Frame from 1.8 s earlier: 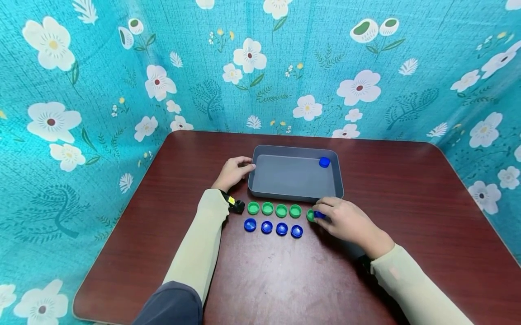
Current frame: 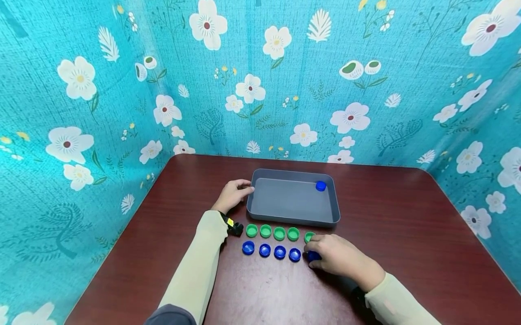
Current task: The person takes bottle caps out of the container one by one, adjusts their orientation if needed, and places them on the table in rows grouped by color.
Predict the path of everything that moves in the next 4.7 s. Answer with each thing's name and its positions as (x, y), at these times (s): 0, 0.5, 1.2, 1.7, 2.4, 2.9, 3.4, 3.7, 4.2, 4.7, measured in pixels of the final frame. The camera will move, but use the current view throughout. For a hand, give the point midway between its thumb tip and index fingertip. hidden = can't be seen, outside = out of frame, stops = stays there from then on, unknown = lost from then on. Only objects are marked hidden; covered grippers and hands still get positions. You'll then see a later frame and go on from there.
right hand: (313, 261) (313, 261) (319, 244) (319, 223) (325, 202) (325, 193) stops

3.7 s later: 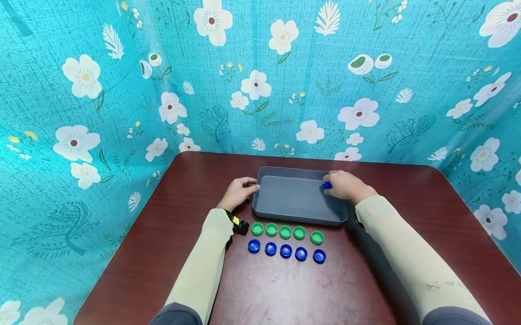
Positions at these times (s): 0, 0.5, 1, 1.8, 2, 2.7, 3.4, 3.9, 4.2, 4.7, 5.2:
blue bottle cap: (327, 185) (326, 187) (328, 189) (331, 192) (331, 194) (332, 201) (333, 206) (334, 211) (336, 208) (337, 218) (335, 231)
right hand: (329, 189) (327, 188) (329, 190) (331, 194) (332, 195) (332, 204) (331, 208) (334, 213) (336, 210) (336, 220) (333, 234)

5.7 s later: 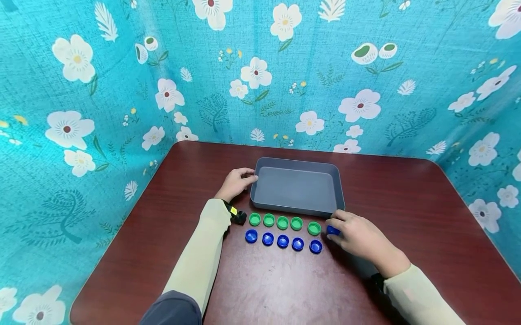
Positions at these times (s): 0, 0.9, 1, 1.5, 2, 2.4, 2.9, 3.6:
blue bottle cap: (333, 231) (333, 241) (333, 242) (335, 246) stops
right hand: (332, 233) (331, 244) (332, 245) (334, 250) stops

